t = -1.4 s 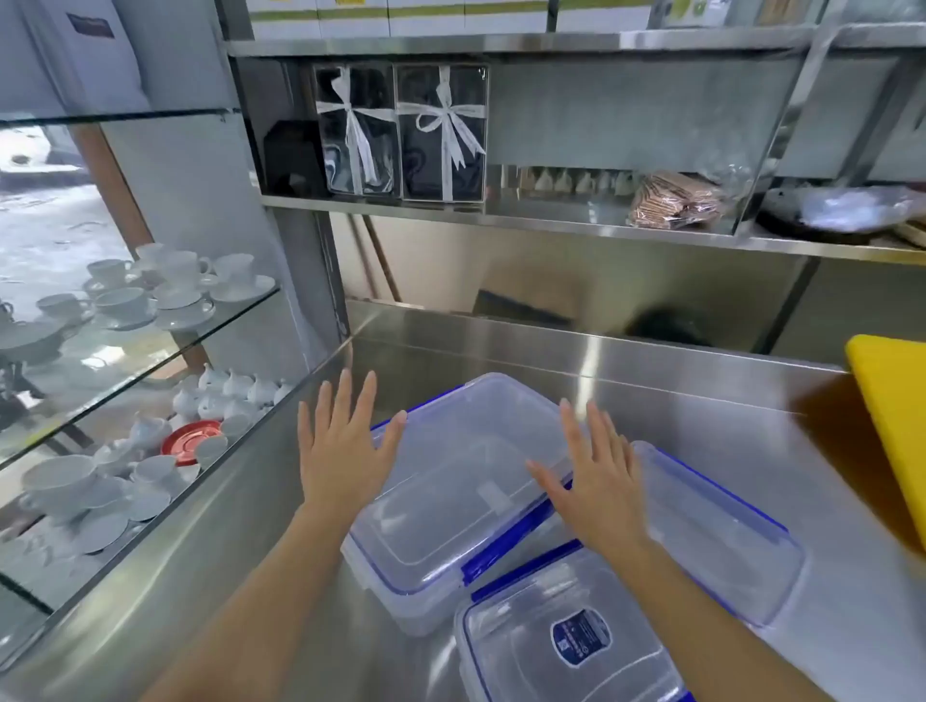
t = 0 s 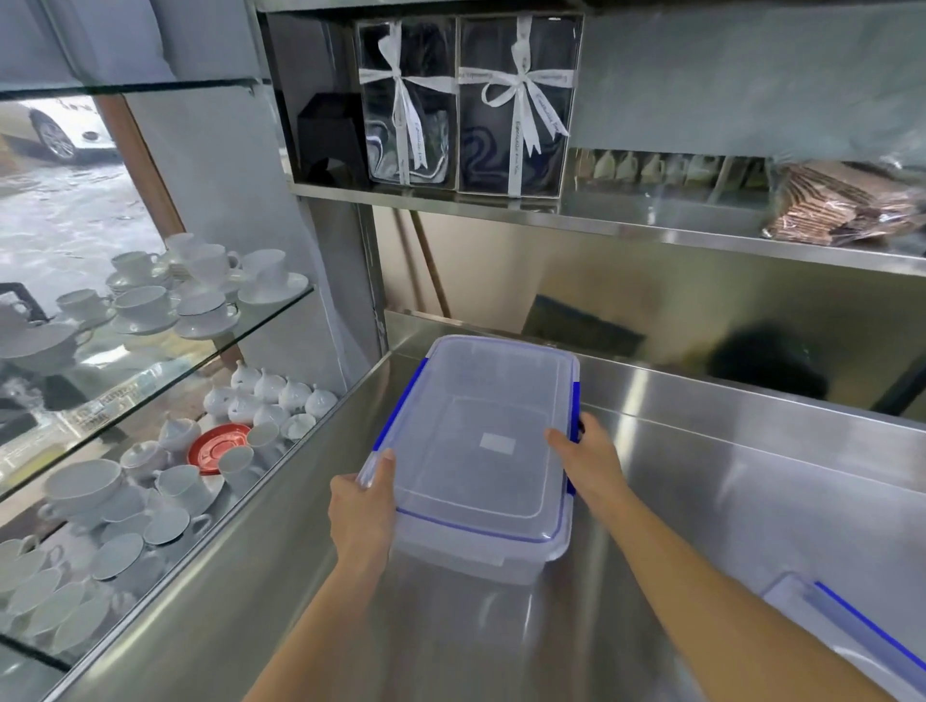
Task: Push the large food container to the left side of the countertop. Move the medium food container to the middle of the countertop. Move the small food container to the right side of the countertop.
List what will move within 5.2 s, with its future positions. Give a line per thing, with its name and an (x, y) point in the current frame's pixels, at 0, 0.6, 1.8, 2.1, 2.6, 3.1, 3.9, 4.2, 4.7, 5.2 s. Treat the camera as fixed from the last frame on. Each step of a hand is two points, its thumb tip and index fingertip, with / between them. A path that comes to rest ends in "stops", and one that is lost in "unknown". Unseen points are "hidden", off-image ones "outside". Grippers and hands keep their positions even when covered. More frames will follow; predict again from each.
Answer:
large clear food container with blue clips: (477, 449) (462, 420) stops
narrow clear food container with small white sticker: (854, 641) (854, 641) (779, 641) (744, 575) (665, 455) stops
clear food container with blue label: outside outside outside outside outside outside outside outside (894, 595) (820, 500)
left hand: (385, 449)/(371, 487) (407, 419)/(364, 417) (812, 634)/(703, 560) (722, 599)/(685, 548) (624, 450)/(614, 440) (700, 603)/(648, 549) outside (774, 668)/(742, 672) (855, 571)/(841, 536) (807, 493)/(759, 450)
right hand: (546, 428)/(554, 413) (566, 414)/(591, 397) (852, 636)/(880, 659) (805, 582)/(822, 556) (695, 462)/(704, 445) (735, 539)/(752, 492) outside outside outside (873, 506)/(899, 492)

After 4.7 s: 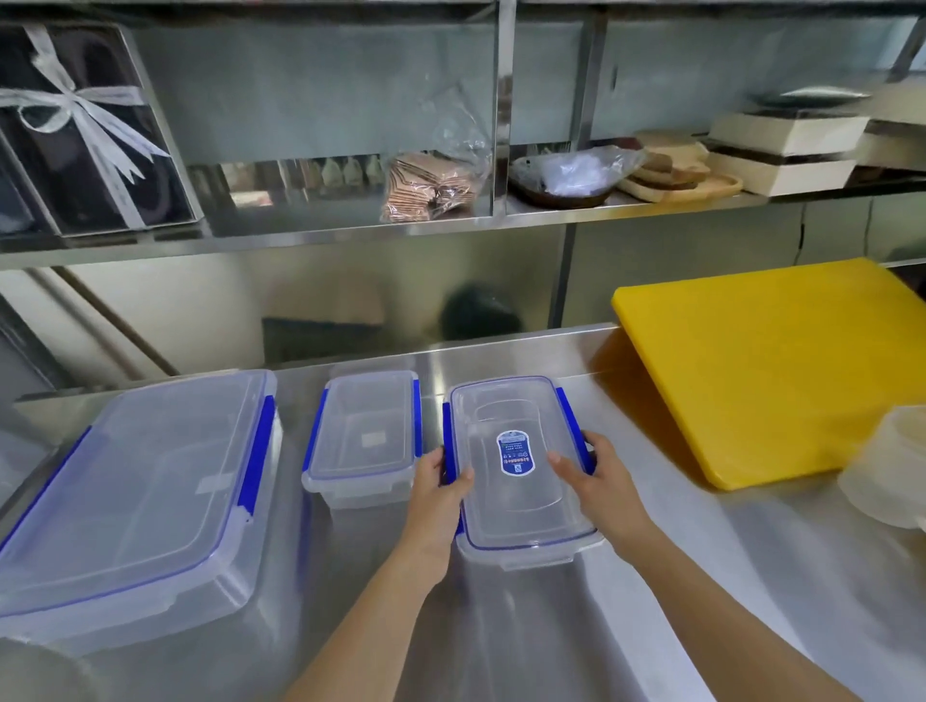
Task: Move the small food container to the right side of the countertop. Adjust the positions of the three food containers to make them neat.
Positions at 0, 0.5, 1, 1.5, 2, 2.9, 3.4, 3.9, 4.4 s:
large clear food container with blue clips: (133, 502) (133, 502) (133, 502) (133, 502) (133, 502) (133, 502) (172, 504) (218, 486) (209, 489)
narrow clear food container with small white sticker: (366, 433) (366, 433) (366, 433) (366, 433) (370, 428) (410, 415) (392, 429) stops
clear food container with blue label: (518, 466) (485, 416) (510, 406) (573, 396) (576, 404) stops
left hand: (475, 467)/(462, 445) (464, 417)/(432, 398) (529, 431)/(472, 393) (591, 425)/(540, 387) (340, 431)/(310, 424) (373, 405)/(335, 386) (83, 506)/(53, 490) (115, 482)/(92, 470) (110, 490)/(81, 484)
right hand: (543, 450)/(565, 428) (506, 407)/(516, 390) (534, 411)/(543, 390) (599, 400)/(608, 385) (394, 469)/(416, 401) (409, 444)/(437, 383) (208, 486)/(240, 470) (237, 486)/(268, 460) (230, 488)/(271, 460)

